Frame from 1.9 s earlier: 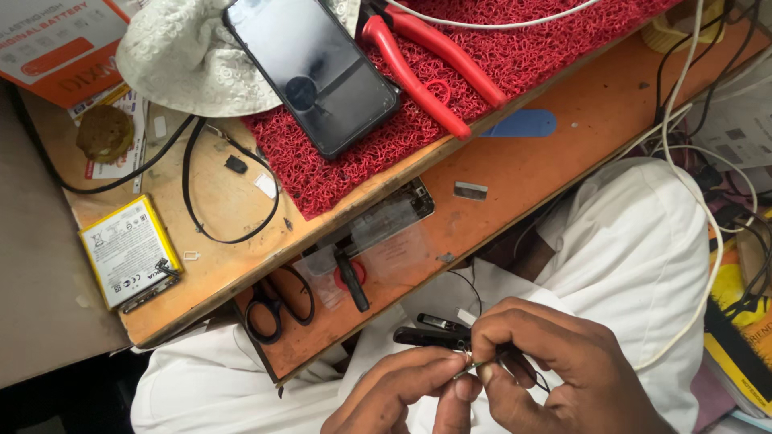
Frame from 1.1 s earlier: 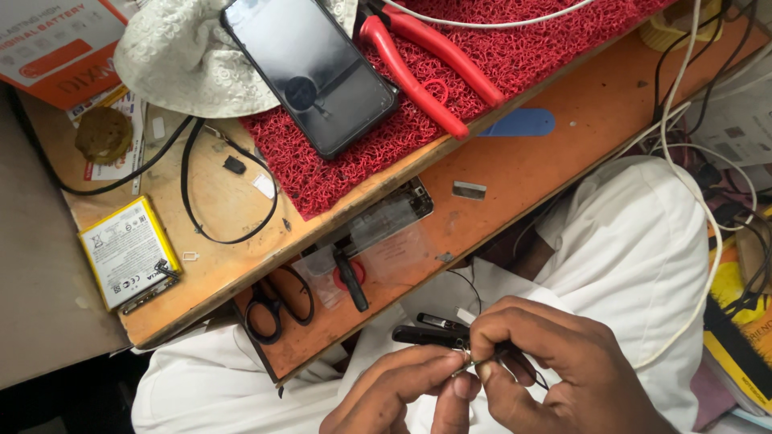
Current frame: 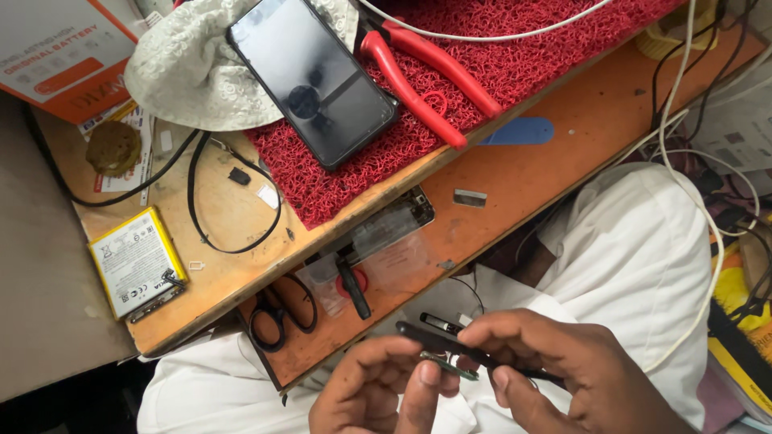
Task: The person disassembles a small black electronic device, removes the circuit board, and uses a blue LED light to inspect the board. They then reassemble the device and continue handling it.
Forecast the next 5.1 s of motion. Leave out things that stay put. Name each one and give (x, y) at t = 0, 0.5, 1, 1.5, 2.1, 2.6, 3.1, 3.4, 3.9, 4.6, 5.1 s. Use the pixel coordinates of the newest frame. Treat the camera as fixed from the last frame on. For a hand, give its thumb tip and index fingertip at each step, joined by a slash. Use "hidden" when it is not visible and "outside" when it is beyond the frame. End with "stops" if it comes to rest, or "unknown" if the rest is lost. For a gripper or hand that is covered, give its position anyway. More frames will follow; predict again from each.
black neckband earphones with green circuit board: (449, 346) (442, 339) (446, 337) (446, 339) (454, 353) (458, 354) (455, 342) (429, 365) (363, 379) (366, 367) (377, 372)
slim black plastic casing cover: (353, 288) (353, 288) (353, 288) (353, 288) (353, 288) (353, 288) (353, 288) (353, 288) (353, 288) (418, 338) (468, 349)
left hand: (430, 365)/(417, 348) (419, 345)/(401, 326) (421, 339)/(401, 317) (430, 333)/(396, 289) (455, 362)/(438, 315) (458, 361)/(448, 325) (446, 343)/(450, 330) (416, 364)/(434, 354) (335, 374)/(363, 358) (338, 368)/(348, 350) (356, 377)/(361, 377)
right hand: (502, 382)/(477, 341) (495, 385)/(471, 339) (495, 384)/(469, 339) (493, 388)/(468, 343) (484, 393)/(481, 358) (480, 384)/(482, 360) (469, 371)/(467, 361) (443, 385)/(444, 384) (385, 324)/(351, 295) (453, 352)/(442, 327) (488, 371)/(481, 349)

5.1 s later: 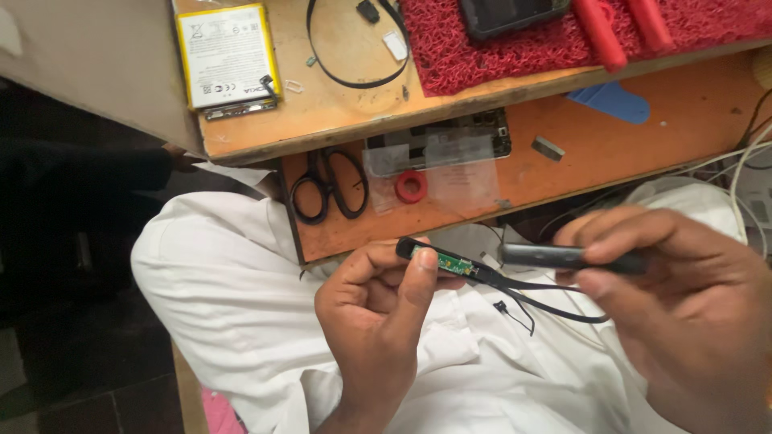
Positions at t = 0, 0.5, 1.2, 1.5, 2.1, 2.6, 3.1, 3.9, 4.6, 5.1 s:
black neckband earphones with green circuit board: (449, 262) (462, 267) (472, 290) (478, 300) (481, 290) (481, 256) (525, 221) (517, 234) (539, 252) (538, 248)
slim black plastic casing cover: (567, 258) (497, 279) (555, 274) (540, 287) (519, 280) (589, 259) (583, 200) (602, 191) (547, 234) (546, 237)
left hand: (426, 260)/(426, 264) (441, 268)/(442, 268) (455, 284)/(439, 268) (472, 295)/(453, 274) (462, 280)/(452, 270) (463, 233)/(463, 234) (515, 193)/(507, 195) (505, 212)/(502, 202) (526, 221)/(527, 208) (517, 209)/(529, 213)
right hand: (582, 283)/(591, 256) (511, 298)/(524, 270) (557, 305)/(547, 217) (561, 269)/(553, 256) (547, 296)/(542, 267) (611, 257)/(628, 223) (608, 203)/(582, 172) (612, 207)/(582, 161) (570, 243)/(533, 205) (574, 258)/(529, 181)

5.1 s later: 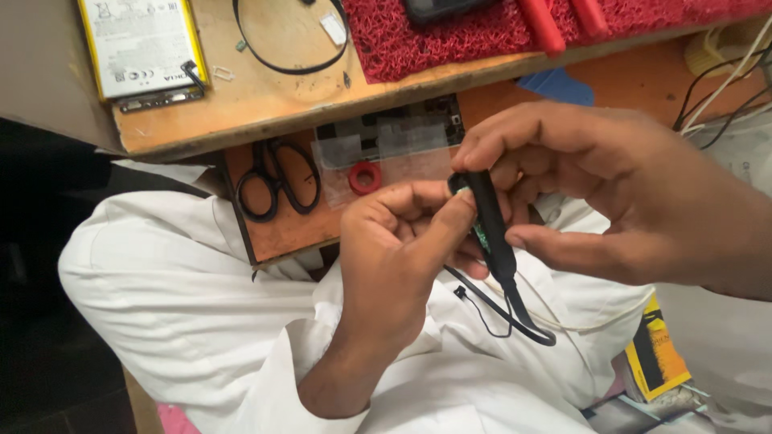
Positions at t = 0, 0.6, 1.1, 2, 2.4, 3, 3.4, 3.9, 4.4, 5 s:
black neckband earphones with green circuit board: (485, 235) (489, 231) (497, 240) (490, 208) (495, 210) (495, 209) (485, 211) (486, 219) (488, 227) (472, 235)
slim black plastic casing cover: (490, 223) (490, 230) (491, 243) (493, 223) (487, 202) (568, 194) (499, 204) (525, 216) (554, 209) (582, 202)
left hand: (463, 196)/(476, 200) (464, 193)/(483, 193) (475, 202)/(482, 193) (477, 199)/(473, 197) (466, 199)/(462, 200) (470, 194)/(466, 201) (460, 200)/(465, 205) (464, 207)/(466, 181) (473, 216)/(460, 191) (449, 222)/(455, 212)
right hand: (517, 243)/(471, 167) (519, 241)/(467, 187) (511, 222)/(469, 188) (491, 241)/(527, 159) (486, 230)/(511, 195) (574, 209)/(603, 165) (503, 221)/(518, 188) (544, 225)/(551, 209) (490, 254)/(504, 213) (612, 210)/(603, 156)

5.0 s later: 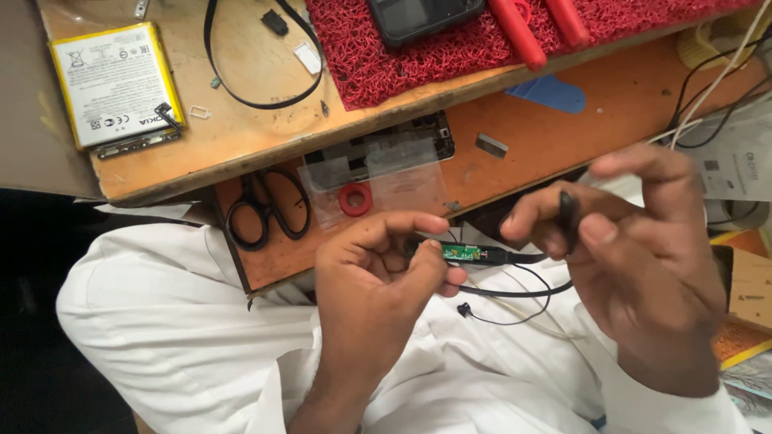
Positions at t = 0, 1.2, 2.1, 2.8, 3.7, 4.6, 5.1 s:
black neckband earphones with green circuit board: (461, 253) (448, 244) (447, 243) (447, 244) (441, 242) (467, 257) (484, 281)
slim black plastic casing cover: (567, 219) (467, 245) (472, 245) (475, 260) (454, 259) (464, 256) (484, 280)
left hand: (436, 242)/(442, 231) (432, 256)/(450, 219) (444, 257)/(450, 225) (437, 250)/(434, 220) (440, 254)/(442, 225) (463, 285)/(465, 231) (445, 294)/(443, 263)
right hand: (599, 227)/(585, 173) (482, 261)/(463, 225) (479, 263)/(468, 222) (479, 278)/(483, 236) (466, 269)/(468, 229) (481, 277)/(481, 240) (524, 308)/(525, 261)

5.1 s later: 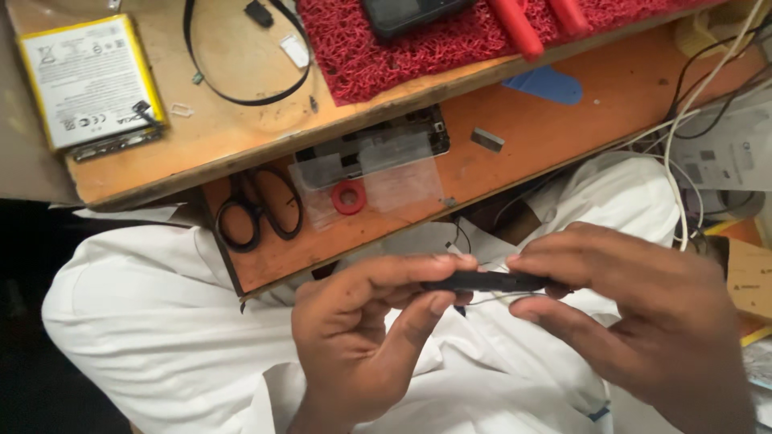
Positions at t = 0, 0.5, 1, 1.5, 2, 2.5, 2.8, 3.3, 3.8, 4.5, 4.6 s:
black neckband earphones with green circuit board: (482, 282) (483, 307) (482, 314) (486, 310) (474, 292) (501, 317) (500, 327) (471, 267) (467, 270) (472, 289) (468, 295)
slim black plastic casing cover: (482, 281) (483, 307) (482, 314) (486, 309) (474, 292) (501, 317) (500, 327) (471, 266) (465, 268) (470, 286) (465, 292)
left hand: (443, 296)/(441, 265) (476, 328)/(472, 297) (484, 327)/(482, 303) (475, 323)/(481, 293) (468, 297)/(478, 265) (495, 354)/(494, 287) (509, 372)/(487, 304) (411, 246)/(420, 241) (450, 263)/(458, 269) (473, 300)/(471, 268) (471, 303)/(472, 286)
right hand: (523, 309)/(525, 260) (519, 324)/(524, 276) (508, 337)/(524, 296) (531, 336)/(504, 286) (505, 304)/(491, 266) (512, 335)/(511, 284) (508, 340)/(516, 300) (477, 300)/(470, 257) (489, 295)/(468, 278) (498, 318)/(477, 291) (494, 322)/(474, 296)

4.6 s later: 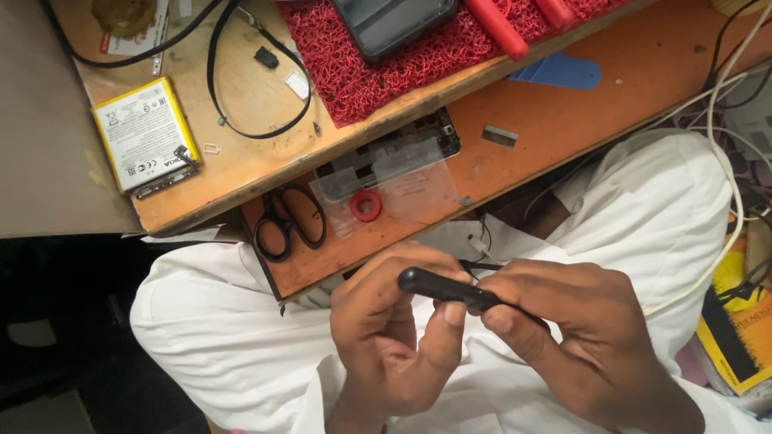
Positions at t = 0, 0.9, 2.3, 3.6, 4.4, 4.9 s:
black neckband earphones with green circuit board: (458, 292) (459, 289) (457, 289) (463, 270) stops
slim black plastic casing cover: (456, 289) (457, 287) (454, 288) (459, 267) stops
left hand: (459, 299)/(458, 283) (474, 306)/(472, 278) (467, 295)/(470, 274) (465, 281)/(469, 257) stops
right hand: (487, 317)/(469, 293) (494, 293)/(494, 272) (490, 299)/(487, 271) (486, 290)/(479, 257) stops

